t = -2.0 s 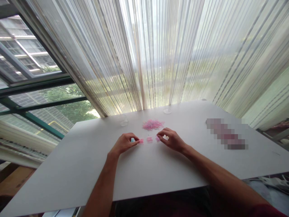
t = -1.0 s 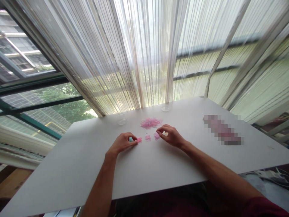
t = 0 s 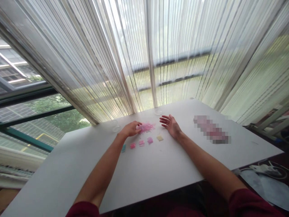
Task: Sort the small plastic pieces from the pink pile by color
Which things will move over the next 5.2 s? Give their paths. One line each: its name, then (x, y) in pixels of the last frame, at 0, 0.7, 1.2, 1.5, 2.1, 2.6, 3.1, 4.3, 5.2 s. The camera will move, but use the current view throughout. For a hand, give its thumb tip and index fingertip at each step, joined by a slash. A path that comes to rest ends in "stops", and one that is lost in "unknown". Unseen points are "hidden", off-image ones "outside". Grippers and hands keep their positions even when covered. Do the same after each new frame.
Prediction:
small pale yellow plastic piece: hidden hidden hidden (140, 125) (142, 124) (150, 124) (156, 123) (157, 135) hidden
left hand: (141, 130)/(142, 126) (140, 127)/(139, 127) (138, 126)/(139, 125) (139, 126)/(139, 126) (141, 126)/(142, 126) (148, 126)/(150, 126) (154, 125)/(155, 125) (155, 133)/(154, 135) (155, 131)/(157, 130)
right hand: (169, 114)/(161, 117) (168, 114)/(160, 117) (172, 112)/(162, 115) (164, 116)/(160, 118) (157, 124)/(156, 123) (156, 126)/(155, 121) (157, 124)/(156, 124) (162, 122)/(160, 123) (160, 123)/(158, 124)

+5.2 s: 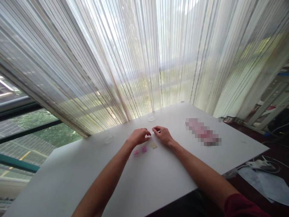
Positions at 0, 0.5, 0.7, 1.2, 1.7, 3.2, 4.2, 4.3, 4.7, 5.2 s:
small teal plastic piece: hidden (146, 131) (141, 131) (131, 142) (138, 148) (118, 149) (114, 164) stops
left hand: (148, 138)/(150, 137) (145, 134)/(146, 133) (141, 132)/(141, 133) (132, 143)/(132, 143) (137, 149)/(139, 148) (118, 150)/(118, 150) (113, 164)/(115, 163) (113, 165)/(115, 163) (117, 165)/(116, 165) (116, 150)/(117, 151)
right hand: (153, 130)/(151, 131) (153, 130)/(151, 130) (153, 130)/(151, 131) (149, 132)/(145, 131) (141, 149)/(140, 146) (147, 139)/(146, 141) (148, 138)/(148, 139) (149, 137)/(148, 138) (150, 136)/(149, 137) (154, 129)/(153, 130)

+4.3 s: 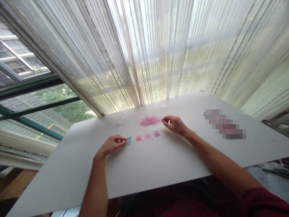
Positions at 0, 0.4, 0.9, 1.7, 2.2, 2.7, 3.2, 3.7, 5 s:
left hand: (127, 142)/(128, 141) (130, 143)/(129, 143) (130, 130)/(130, 131) (158, 121)/(159, 122) (156, 119)/(157, 120) (155, 117)/(156, 117) (153, 120)/(153, 119) (141, 121)/(141, 122) (152, 121)/(153, 121)
right hand: (163, 122)/(162, 123) (164, 121)/(163, 122) (168, 115)/(167, 117) (164, 120)/(163, 121) (162, 121)/(161, 122) (163, 119)/(162, 119) (163, 119)/(161, 120) (163, 121)/(162, 122) (163, 119)/(162, 119)

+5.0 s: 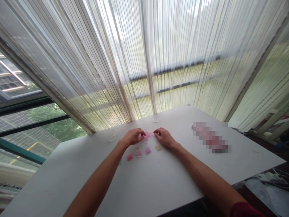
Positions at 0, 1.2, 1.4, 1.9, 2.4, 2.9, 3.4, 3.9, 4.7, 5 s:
left hand: (143, 137)/(145, 137) (143, 137)/(144, 137) (143, 141)/(144, 141) (143, 141)/(144, 141) (147, 137)/(147, 137) (149, 135)/(148, 135) (142, 137)/(142, 136) (148, 137)/(148, 137) (148, 138)/(148, 140) (151, 134)/(152, 131)
right hand: (155, 134)/(153, 134) (156, 134)/(154, 134) (155, 134)/(154, 135) (155, 134)/(154, 135) (151, 137)/(149, 138) (152, 136)/(151, 136) (156, 126)/(155, 127) (151, 137)/(149, 137) (156, 133)/(155, 134) (155, 134)/(154, 135)

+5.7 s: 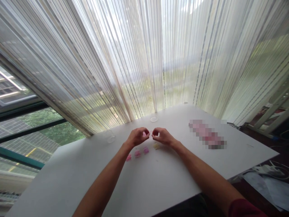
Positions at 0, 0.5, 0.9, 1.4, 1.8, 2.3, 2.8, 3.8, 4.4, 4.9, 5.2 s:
small teal plastic piece: (150, 136) (144, 139) (141, 151) (119, 158) (117, 163) (118, 166) (118, 164) hidden hidden hidden hidden
left hand: (149, 135)/(148, 135) (143, 141)/(142, 141) (140, 152)/(141, 152) (119, 158)/(120, 158) (116, 164)/(116, 164) (118, 165)/(117, 157) (117, 149)/(117, 149) (147, 134)/(148, 134) (142, 132)/(142, 133) (134, 138)/(135, 135) (133, 138)/(134, 138)
right hand: (153, 136)/(153, 136) (150, 141)/(150, 142) (145, 151)/(145, 152) (147, 142)/(147, 145) (152, 136)/(152, 138) (157, 129)/(157, 131) (157, 129)/(157, 131) stops

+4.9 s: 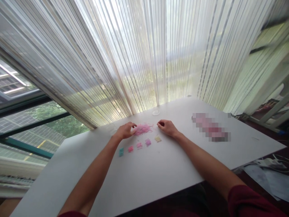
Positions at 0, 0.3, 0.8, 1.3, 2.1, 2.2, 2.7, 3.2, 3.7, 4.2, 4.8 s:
small light pink plastic piece: hidden hidden hidden (134, 133) (144, 128) (147, 129) (141, 127) (149, 129) (145, 137) (142, 144) (142, 143)
left hand: (136, 131)/(137, 128) (135, 131)/(136, 132) (134, 129)/(134, 130) (132, 134)/(133, 133) (142, 130)/(142, 130) (145, 130)/(146, 130) (141, 128)/(141, 128) (148, 130)/(148, 129) (143, 139)/(144, 138) (140, 147)/(140, 144) (138, 147)/(138, 146)
right hand: (158, 125)/(157, 126) (158, 125)/(157, 126) (158, 124)/(157, 126) (158, 125)/(157, 126) (151, 129)/(150, 127) (149, 131)/(148, 129) (153, 127)/(152, 129) (151, 130)/(150, 132) (147, 138)/(145, 139) (145, 144)/(143, 145) (145, 144)/(144, 145)

